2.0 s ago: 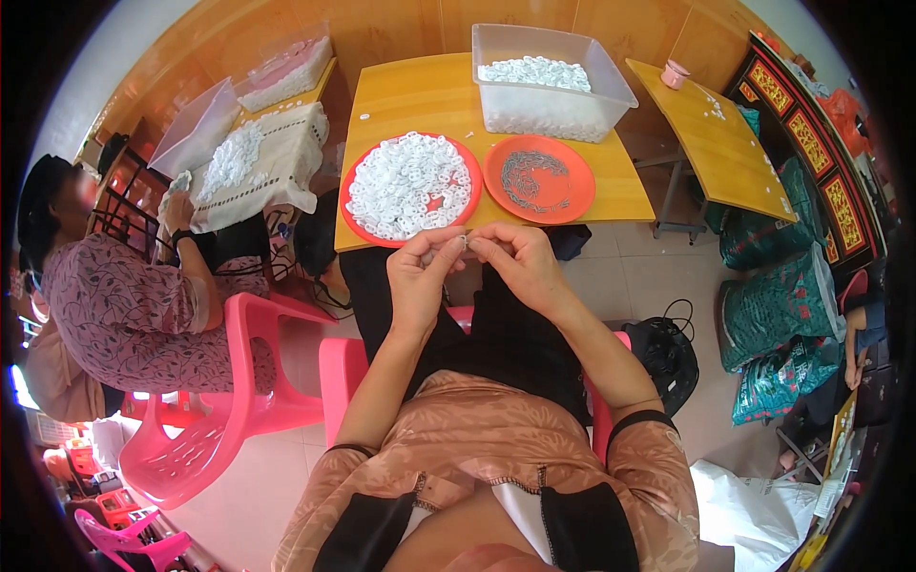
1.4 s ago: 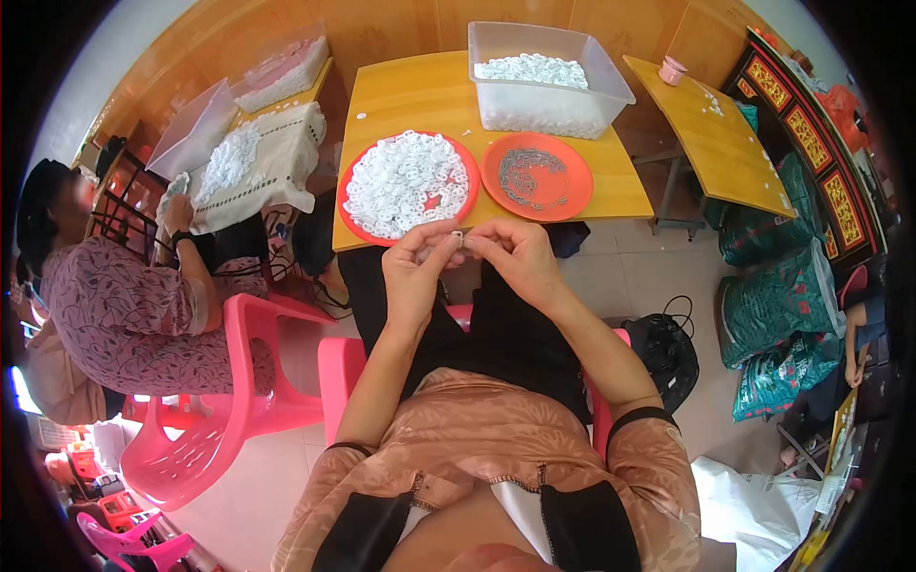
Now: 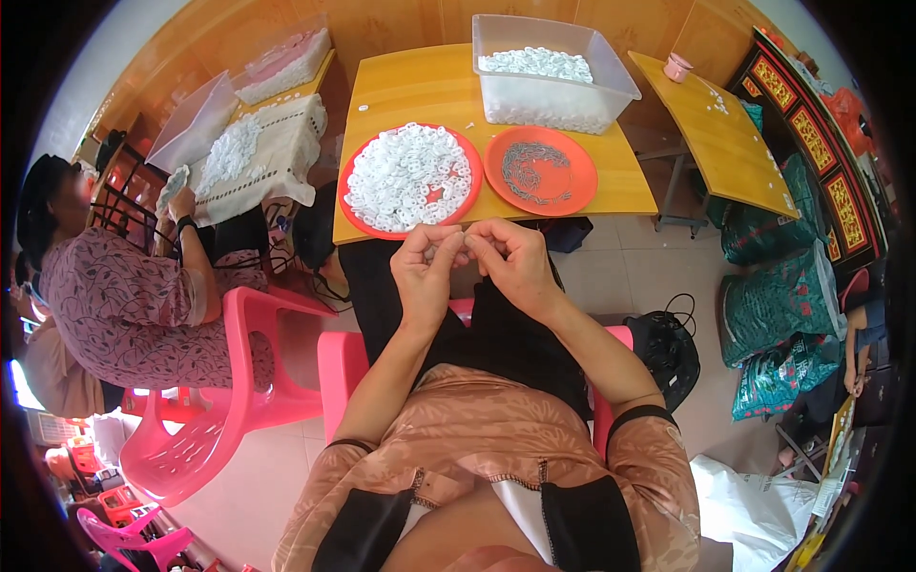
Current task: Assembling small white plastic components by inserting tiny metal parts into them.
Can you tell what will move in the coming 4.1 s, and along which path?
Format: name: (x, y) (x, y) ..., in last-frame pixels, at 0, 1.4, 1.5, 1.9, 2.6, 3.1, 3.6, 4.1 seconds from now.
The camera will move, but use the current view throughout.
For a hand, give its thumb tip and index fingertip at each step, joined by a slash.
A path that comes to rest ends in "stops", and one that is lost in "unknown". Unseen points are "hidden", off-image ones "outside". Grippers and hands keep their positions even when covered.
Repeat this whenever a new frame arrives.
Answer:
small white plastic piece: (464, 236) (334, 207) (334, 208) (343, 208) (344, 208) (340, 208) (404, 215) (436, 233)
small white plastic cover: hidden hidden hidden hidden hidden hidden (410, 197) (446, 228)
left hand: (462, 236)/(460, 232) (332, 216)/(338, 209) (331, 217)/(338, 211) (339, 215)/(345, 210) (339, 216)/(347, 210) (336, 217)/(343, 208) (394, 219)/(403, 214) (427, 230)/(435, 227)
right hand: (476, 240)/(473, 240) (472, 178)/(475, 172) (460, 182)/(459, 175) (455, 187)/(459, 188) (455, 174)/(458, 173) (448, 187)/(451, 187) (413, 200)/(407, 188) (458, 220)/(450, 206)

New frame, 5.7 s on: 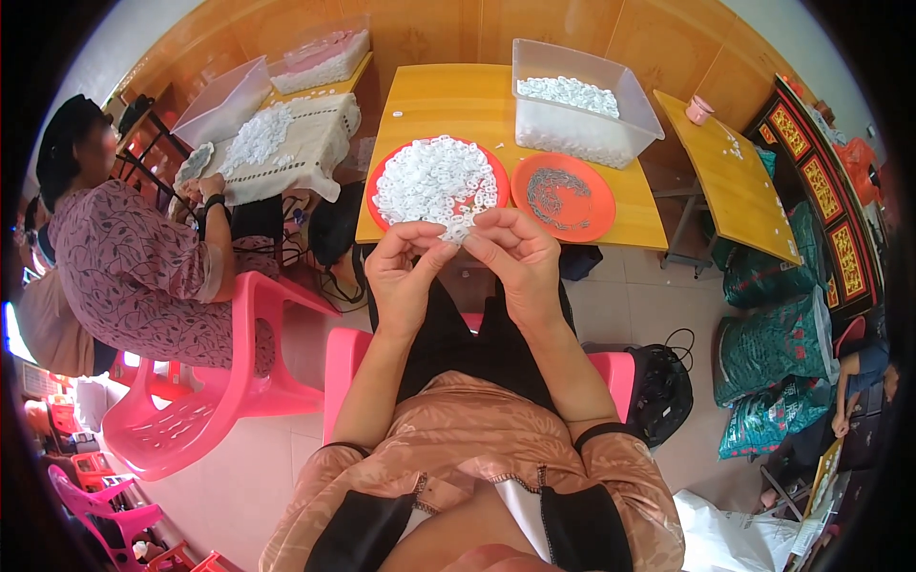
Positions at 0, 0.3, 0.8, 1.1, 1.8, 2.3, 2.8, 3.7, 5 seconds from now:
small white plastic cover: (464, 230) (453, 245) (447, 237) (450, 232) (452, 234) (454, 236) (453, 244) (455, 248) (453, 239)
left hand: (449, 243)/(436, 228) (457, 253)/(469, 228) (446, 244)/(464, 228) (451, 239)/(466, 222) (442, 232)/(466, 225) (438, 231)/(465, 220) (434, 238)/(469, 225) (437, 238)/(468, 229) (445, 235)/(475, 215)
right hand: (476, 239)/(481, 220) (471, 248)/(485, 241) (472, 233)/(486, 240) (466, 236)/(450, 245) (454, 248)/(448, 237) (458, 248)/(458, 230) (450, 260)/(469, 232) (450, 264)/(459, 244) (477, 233)/(459, 249)

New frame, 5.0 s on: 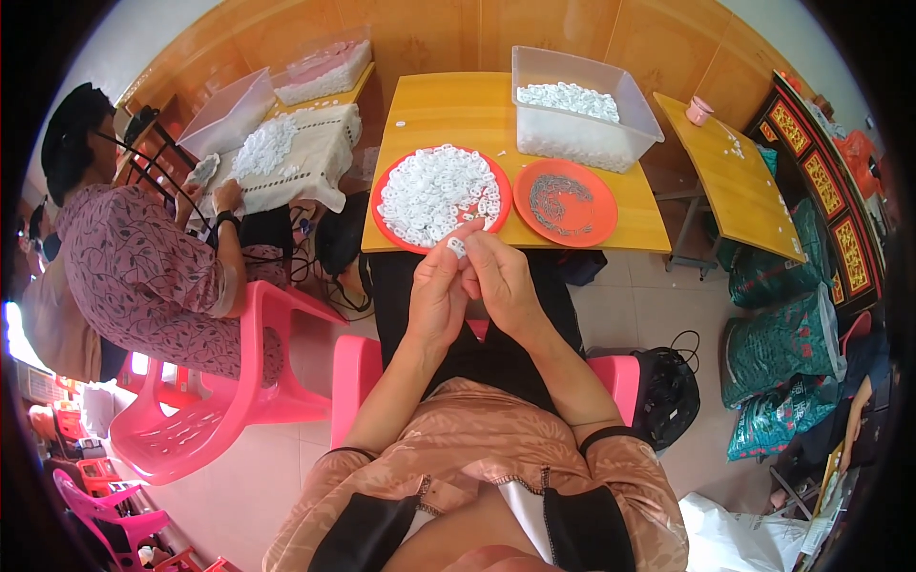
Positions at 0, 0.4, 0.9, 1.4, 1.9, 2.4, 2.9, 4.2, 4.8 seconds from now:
left hand: (449, 243)/(478, 223) (445, 250)/(478, 228) (446, 254)/(473, 232) (455, 259)/(476, 236) (426, 238)/(437, 218) (421, 240)/(447, 250) (214, 546)/(295, 540) (439, 217)/(439, 217) (468, 216)/(465, 214)
right hand: (480, 241)/(463, 257) (493, 234)/(471, 273) (494, 237)/(473, 278) (478, 249)/(474, 282) (461, 199)/(470, 224) (464, 239)/(474, 248) (491, 264)/(491, 275) (484, 276)/(488, 284) (480, 274)/(484, 284)

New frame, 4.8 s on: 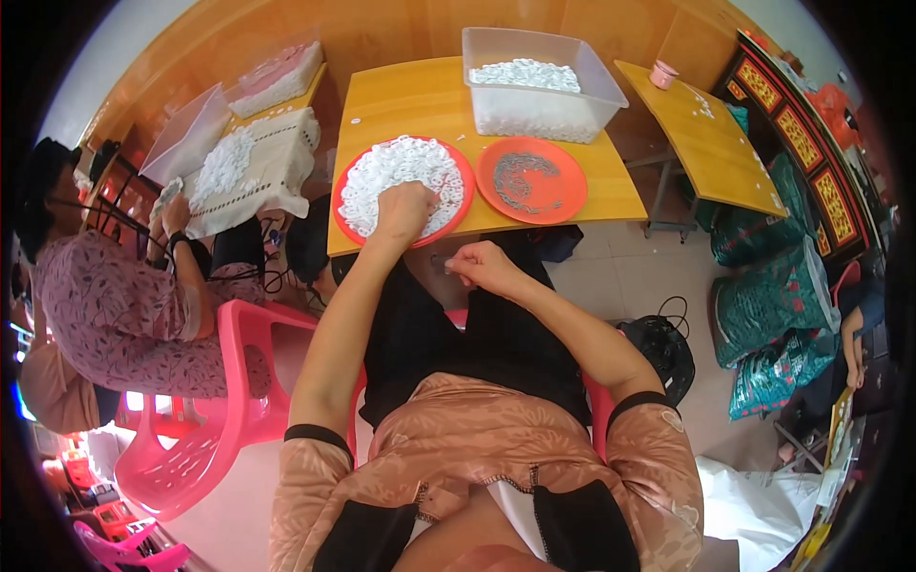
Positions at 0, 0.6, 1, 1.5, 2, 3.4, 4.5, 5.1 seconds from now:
small white plastic piece: hidden hidden (448, 211) hidden hidden (435, 229) stops
left hand: (433, 207)/(430, 205) (432, 207)/(428, 201) (461, 216)/(459, 208) (473, 253)/(471, 243) (465, 242)/(466, 234) (438, 234)/(433, 218) (431, 233)/(426, 218) (427, 232)/(425, 217)
right hand: (452, 265)/(458, 274) (567, 171)/(573, 172) (563, 175)/(570, 174) (571, 176)/(573, 181) (567, 180)/(569, 182) (448, 228)/(440, 222) (447, 231)/(436, 221) (449, 232)/(434, 213)

